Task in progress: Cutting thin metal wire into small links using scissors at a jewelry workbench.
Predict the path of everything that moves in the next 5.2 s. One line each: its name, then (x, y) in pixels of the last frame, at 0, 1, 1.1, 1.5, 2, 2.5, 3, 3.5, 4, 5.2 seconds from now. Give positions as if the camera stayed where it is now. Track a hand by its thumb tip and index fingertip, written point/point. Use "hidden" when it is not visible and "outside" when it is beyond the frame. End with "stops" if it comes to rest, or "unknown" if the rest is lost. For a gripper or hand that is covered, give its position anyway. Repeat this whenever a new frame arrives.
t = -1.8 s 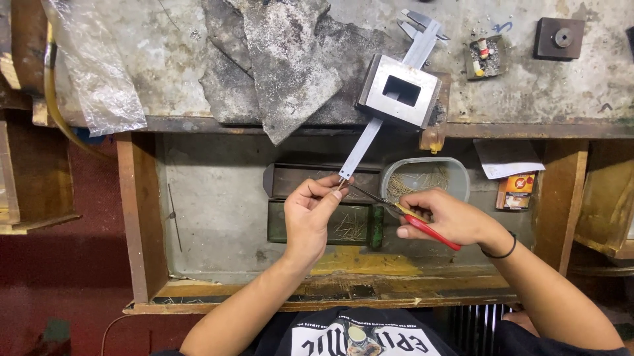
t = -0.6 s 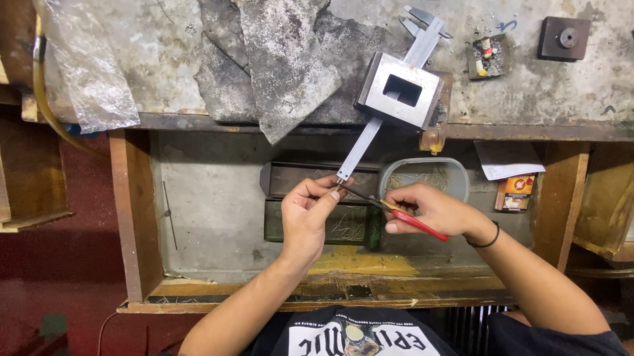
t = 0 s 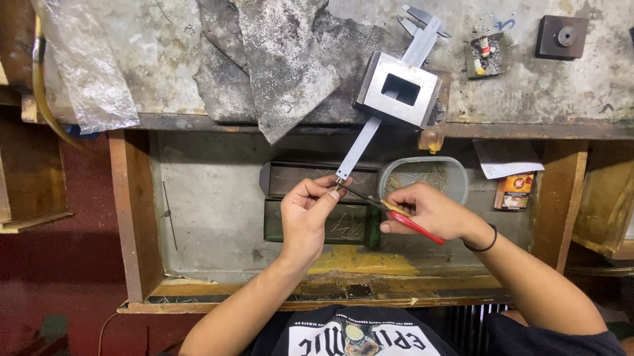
red and yellow handled scissors: (386, 207) (391, 213) (392, 215) (396, 218) (398, 219) (398, 219) (398, 220) (398, 220) (397, 210) (388, 207)
right hand: (380, 229)/(401, 224) (388, 237)/(407, 227) (394, 240)/(413, 229) (399, 244)/(416, 232) (401, 243)/(418, 232) (401, 244)/(418, 234) (401, 245)/(418, 235) (401, 244)/(419, 232) (396, 234)/(413, 228) (384, 230)/(402, 223)

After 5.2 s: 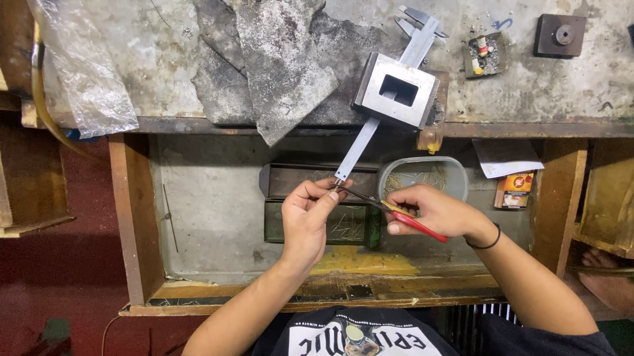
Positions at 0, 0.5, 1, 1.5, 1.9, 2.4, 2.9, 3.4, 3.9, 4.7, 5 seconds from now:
red and yellow handled scissors: (387, 207) (386, 207) (380, 231) (370, 238) (359, 226) (401, 234) (507, 212) (549, 196) (559, 198) (494, 184) (482, 181)
small bunch of thin gold wires: (337, 186) (337, 186) (332, 208) (326, 214) (326, 201) hidden hidden hidden hidden hidden hidden
left hand: (338, 194)/(331, 196) (337, 194)/(330, 197) (332, 215)/(324, 220) (329, 218)/(321, 223) (326, 205)/(322, 209) (339, 228)/(337, 226) (372, 225)/(374, 219) (411, 189)/(412, 188) (418, 190)/(428, 184) (445, 196)/(447, 186) (440, 194)/(444, 182)
right hand: (383, 231)/(401, 223) (383, 231)/(403, 223) (377, 254)/(396, 250) (364, 255)/(382, 255) (349, 241)/(367, 249) (392, 251)/(413, 255) (477, 225)/(481, 223) (509, 200)/(510, 197) (521, 196)/(521, 200) (467, 196)/(480, 192) (455, 196)/(468, 191)

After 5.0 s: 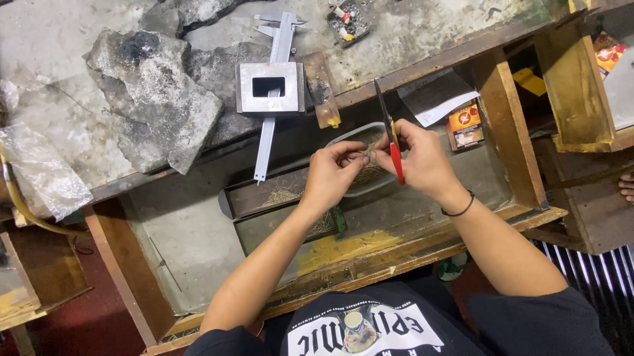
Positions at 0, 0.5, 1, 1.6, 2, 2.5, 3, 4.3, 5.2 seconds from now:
red and yellow handled scissors: (390, 133) (389, 132) (392, 130) (397, 128) (389, 146) (308, 239) (295, 239) (290, 242) (287, 241)
small bunch of thin gold wires: (368, 153) (367, 157) (369, 155) (376, 149) (358, 174) (294, 212) (279, 209) stops
left hand: (366, 160)/(367, 147) (367, 162)/(366, 153) (363, 159)/(360, 143) (365, 160)/(366, 147) (360, 178)/(360, 167) (292, 208)/(297, 204) (278, 205)/(284, 200) (282, 204)/(290, 195) (282, 209)/(295, 223)
right hand: (372, 157)/(383, 147) (372, 158)/(380, 147) (376, 155)/(382, 146) (377, 153)/(385, 142) (356, 170)/(370, 160) (286, 221)/(297, 221) (274, 215)/(281, 220) (270, 224)/(278, 222) (274, 223)/(276, 215)

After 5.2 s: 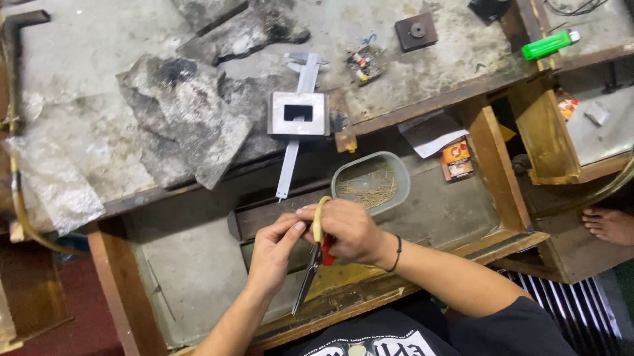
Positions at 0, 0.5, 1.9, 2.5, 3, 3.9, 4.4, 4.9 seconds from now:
red and yellow handled scissors: (314, 253) (311, 247) (319, 210) (318, 184) (321, 173) (341, 177) (338, 185) (359, 207)
small bunch of thin gold wires: (304, 224) (302, 223) (286, 219) (289, 220) (286, 214) (282, 205) stops
left hand: (305, 224)/(317, 238) (304, 223)/(305, 217) (282, 222)/(282, 224) (288, 226)/(286, 227) (288, 223)/(286, 227) (285, 213)/(281, 218) stops
right hand: (302, 235)/(303, 229) (291, 230)/(302, 231) (294, 218)/(304, 212) (291, 210)/(303, 201) (296, 205)/(306, 195) (323, 201)/(331, 192) (322, 204)/(326, 192) (377, 217)/(375, 199)

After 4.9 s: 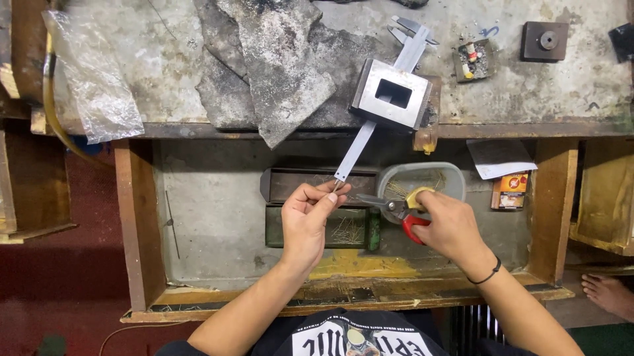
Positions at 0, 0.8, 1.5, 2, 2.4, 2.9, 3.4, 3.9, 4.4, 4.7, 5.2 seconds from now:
red and yellow handled scissors: (398, 208) (431, 213) (394, 225) (395, 217) (398, 215) (390, 213) (387, 210) (383, 209) (381, 209) (383, 212) (379, 226)
clear plastic tub of wires: (421, 191) (446, 179) stops
small bunch of thin gold wires: (336, 187) (336, 187) (337, 187) (337, 187) (337, 187) (337, 187) (336, 188) (335, 188) (335, 188) (335, 189) (332, 202)
left hand: (336, 195)/(330, 199) (335, 196)/(329, 200) (336, 196)/(330, 199) (337, 197)/(331, 200) (337, 196)/(331, 199) (336, 197)/(330, 199) (336, 196)/(330, 199) (336, 196)/(329, 199) (336, 196)/(328, 199) (336, 196)/(329, 200) (333, 206)/(325, 211)
right hand: (413, 224)/(420, 207) (418, 221)/(431, 219) (391, 244)/(405, 234) (394, 240)/(408, 232) (397, 238)/(411, 230) (388, 236)/(400, 230) (382, 233)/(395, 228) (379, 232)/(391, 225) (376, 231)/(391, 225) (377, 235)/(397, 232) (372, 247)/(392, 245)

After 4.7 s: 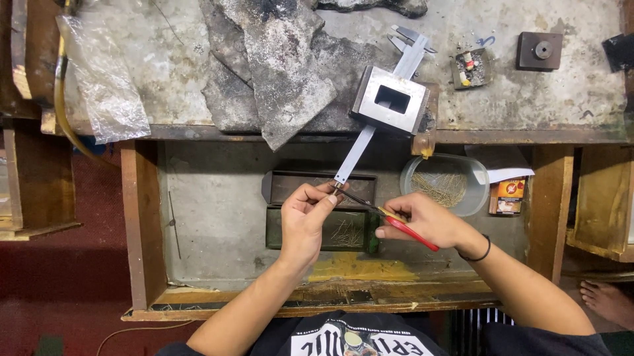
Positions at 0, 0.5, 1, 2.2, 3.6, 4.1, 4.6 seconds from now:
red and yellow handled scissors: (382, 213) (378, 227) (369, 230) (388, 233) (573, 193) stops
small bunch of thin gold wires: (336, 190) (333, 203) (328, 205) hidden hidden hidden hidden
left hand: (336, 196)/(330, 200) (333, 206)/(326, 211) (330, 209)/(322, 214) (331, 212)/(328, 209) (427, 187)/(429, 193) (435, 181)/(438, 182) (434, 180)/(434, 185)
right hand: (376, 235)/(396, 233) (371, 247)/(391, 246) (364, 248)/(386, 249) (384, 249)/(405, 253) (536, 186)/(528, 192) stops

